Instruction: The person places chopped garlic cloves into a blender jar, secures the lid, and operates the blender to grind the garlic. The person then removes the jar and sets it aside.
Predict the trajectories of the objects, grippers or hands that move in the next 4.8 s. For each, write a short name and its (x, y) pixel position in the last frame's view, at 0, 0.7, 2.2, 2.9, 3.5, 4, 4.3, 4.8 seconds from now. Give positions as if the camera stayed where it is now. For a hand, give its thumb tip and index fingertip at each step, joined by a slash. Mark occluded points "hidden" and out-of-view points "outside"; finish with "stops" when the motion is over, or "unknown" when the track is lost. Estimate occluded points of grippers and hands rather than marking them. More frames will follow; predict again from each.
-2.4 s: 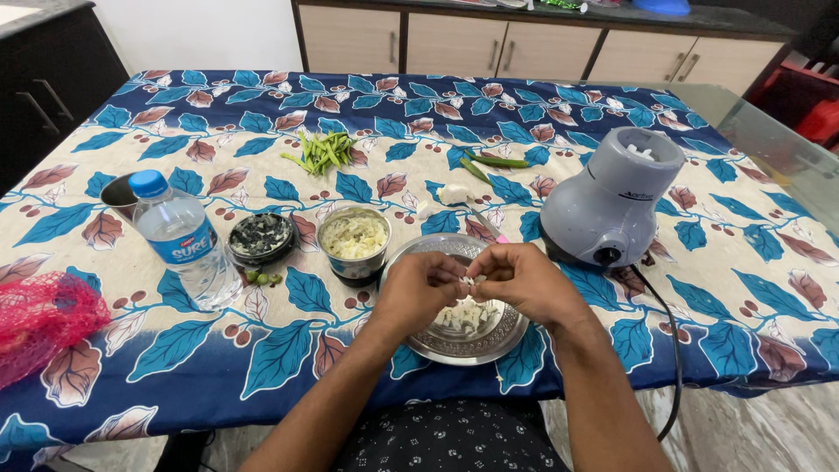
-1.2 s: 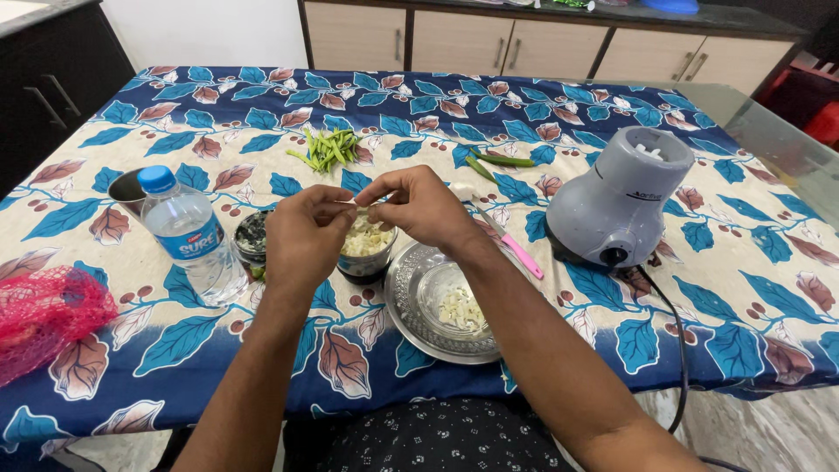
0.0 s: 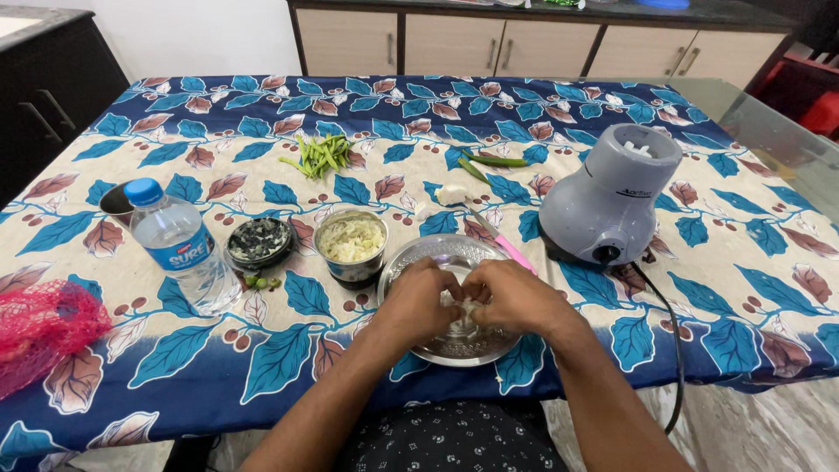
chopped garlic pieces: (461, 303) (466, 290) (346, 213) (458, 316) (450, 316) (450, 304) (449, 294) (450, 278)
left hand: (456, 316)/(456, 297) (457, 295)/(451, 288) (335, 219)/(336, 209) (398, 255)/(399, 226) (434, 305)/(438, 299) (443, 304)/(438, 299) (440, 295)/(441, 286) (445, 278)/(442, 269)
right hand: (475, 321)/(464, 293) (473, 296)/(465, 288) (368, 202)/(342, 202) (427, 257)/(414, 238) (451, 308)/(454, 298) (456, 304)/(456, 298) (454, 300)/(452, 292) (458, 279)/(454, 269)

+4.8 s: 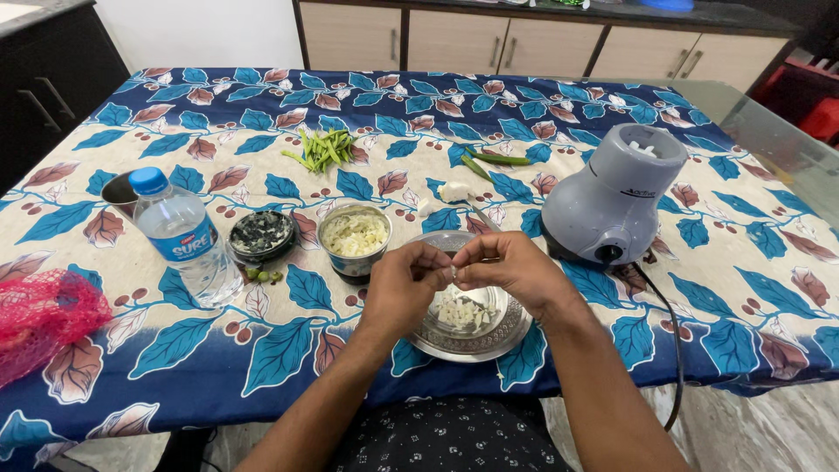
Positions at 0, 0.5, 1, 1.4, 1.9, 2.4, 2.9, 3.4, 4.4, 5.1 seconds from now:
chopped garlic pieces: (454, 273) (381, 220) (464, 313) (464, 313) (464, 307) (466, 294) (465, 284) (435, 262) (352, 217) (459, 313)
left hand: (449, 273)/(446, 264) (368, 224)/(372, 211) (362, 224)/(348, 193) (433, 266)/(427, 241) (465, 321)/(461, 303) (460, 295)/(454, 285) (460, 289)/(453, 279) (429, 269)/(426, 256) (342, 222)/(340, 211) (416, 256)/(413, 233)
right hand: (462, 274)/(458, 264) (397, 216)/(387, 210) (385, 227)/(375, 211) (452, 279)/(453, 251) (480, 317)/(473, 299) (475, 304)/(469, 293) (476, 299)/(468, 284) (444, 276)/(435, 262) (363, 221)/(355, 211) (464, 278)/(455, 257)

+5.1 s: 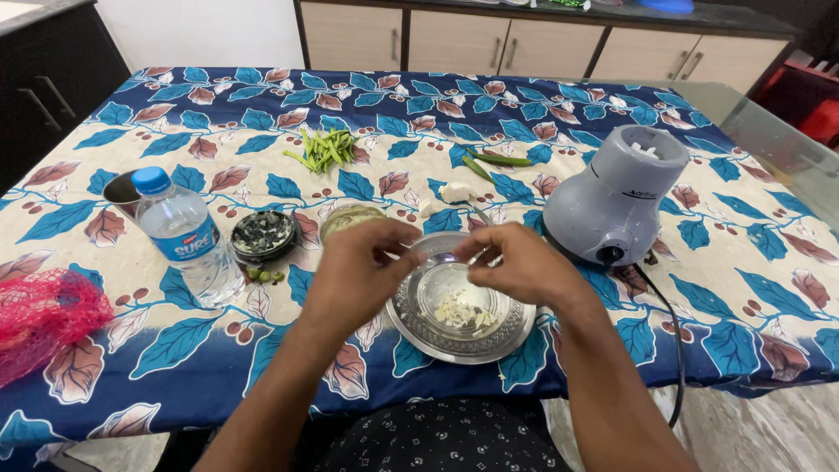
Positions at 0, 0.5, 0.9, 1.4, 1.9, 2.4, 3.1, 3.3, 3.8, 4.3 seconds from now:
chopped garlic pieces: (461, 313) (466, 313) (465, 313) (470, 303) (471, 287) (431, 249) (359, 221) (362, 220) (448, 312) (454, 312)
left hand: (419, 257)/(417, 234) (459, 322)/(464, 303) (459, 315)/(460, 306) (466, 305)/(465, 295) (468, 292)/(465, 280) (429, 257)/(423, 245) (351, 226)/(345, 213) (356, 226)/(347, 214) (405, 256)/(403, 227) (434, 312)/(435, 301)
right hand: (466, 279)/(458, 258) (488, 326)/(486, 311) (483, 316)/(481, 308) (477, 305)/(478, 293) (478, 289)/(480, 280) (438, 251)/(441, 241) (364, 224)/(366, 219) (367, 224)/(373, 216) (436, 279)/(432, 252) (466, 328)/(460, 297)

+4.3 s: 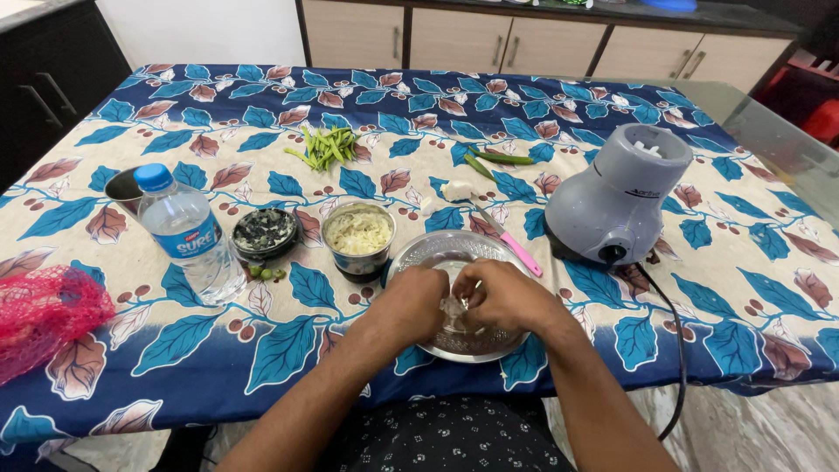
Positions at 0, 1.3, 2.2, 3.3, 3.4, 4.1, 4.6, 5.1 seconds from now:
chopped garlic pieces: (455, 311) (454, 287) (375, 211) (453, 315) (453, 315) (454, 314) stops
left hand: (435, 310)/(437, 300) (448, 292)/(447, 276) (372, 220)/(365, 202) (369, 235)/(355, 203) (379, 239)/(367, 205) (432, 315)/(435, 303) (432, 305)/(440, 301) (437, 304)/(443, 297)
right hand: (467, 326)/(461, 296) (464, 295)/(458, 286) (387, 217)/(382, 206) (428, 245)/(424, 228) (441, 262)/(437, 243) (469, 331)/(466, 305) (463, 314)/(458, 305) (465, 309)/(459, 304)

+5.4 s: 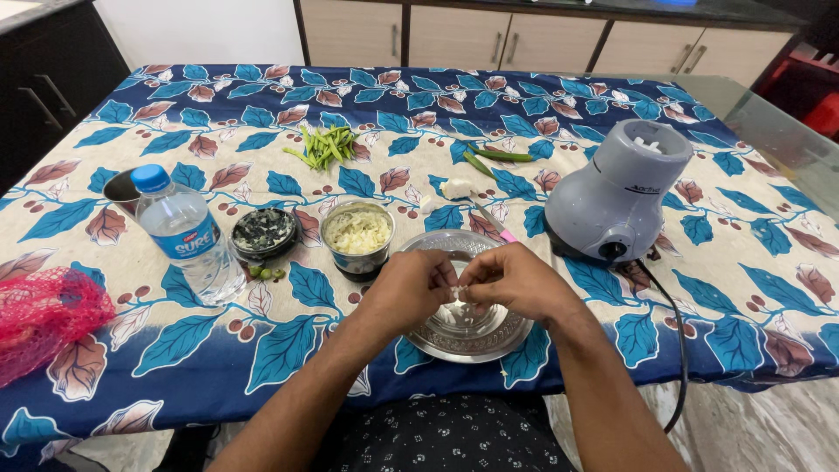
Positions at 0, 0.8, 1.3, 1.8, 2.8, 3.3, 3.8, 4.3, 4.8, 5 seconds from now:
round steel plate: (463, 296) (463, 296) (463, 296) (463, 296) (463, 296) (463, 296) (463, 296) (461, 295) (458, 196) (420, 143)
chopped garlic pieces: (456, 291) (377, 199) (361, 231) stops
left hand: (448, 296)/(447, 283) (377, 205)/(367, 196) (356, 220)/(350, 200) (431, 306)/(433, 284) (434, 273)/(435, 265) (352, 221)/(350, 208) (369, 227)/(366, 209) (402, 306)/(381, 307) (395, 217)/(369, 202) (369, 154)/(352, 156)
right hand: (467, 297)/(462, 290) (385, 205)/(383, 198) (386, 228)/(375, 212) (455, 326)/(449, 284) (450, 277)/(449, 272) (381, 233)/(372, 221) (419, 242)/(415, 221) (527, 297)/(537, 287) (537, 209)/(538, 197) (487, 146)/(493, 140)

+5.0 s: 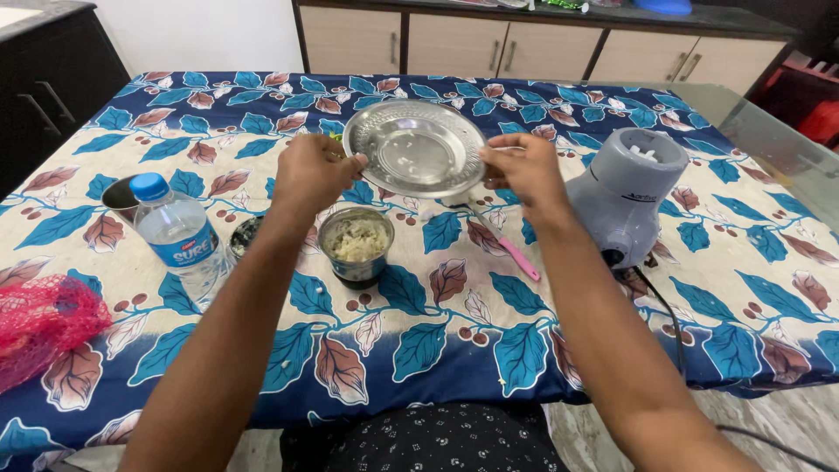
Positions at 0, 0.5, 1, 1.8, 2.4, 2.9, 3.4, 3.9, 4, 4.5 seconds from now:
round steel plate: (416, 148) (394, 167) stops
steel blender jar: (357, 246) (357, 246) (357, 246) (425, 244) (444, 255) stops
black blender jar lid: (245, 237) (245, 237) (245, 237) (245, 237) (245, 237) (242, 236) (248, 236) (275, 240) (286, 237) (329, 240)
chopped garlic pieces: (357, 241) (357, 241) (357, 241) (426, 239) (445, 251) stops
left hand: (364, 158)/(347, 160) (357, 193)/(343, 182) (319, 197)/(320, 177) (389, 230)/(394, 211) (355, 240)/(342, 222) (284, 261)/(235, 243) (285, 263)/(238, 249) (289, 260)/(250, 243) (283, 257)/(248, 244) (291, 245)/(310, 238)
right hand: (482, 151)/(489, 144) (449, 166)/(447, 164) (420, 217)/(410, 183) (442, 279)/(437, 230) (483, 260)/(492, 198) (290, 248)/(287, 218) (288, 231)/(291, 236) (313, 241)/(310, 243) (320, 239)/(317, 242) (370, 248)/(365, 244)

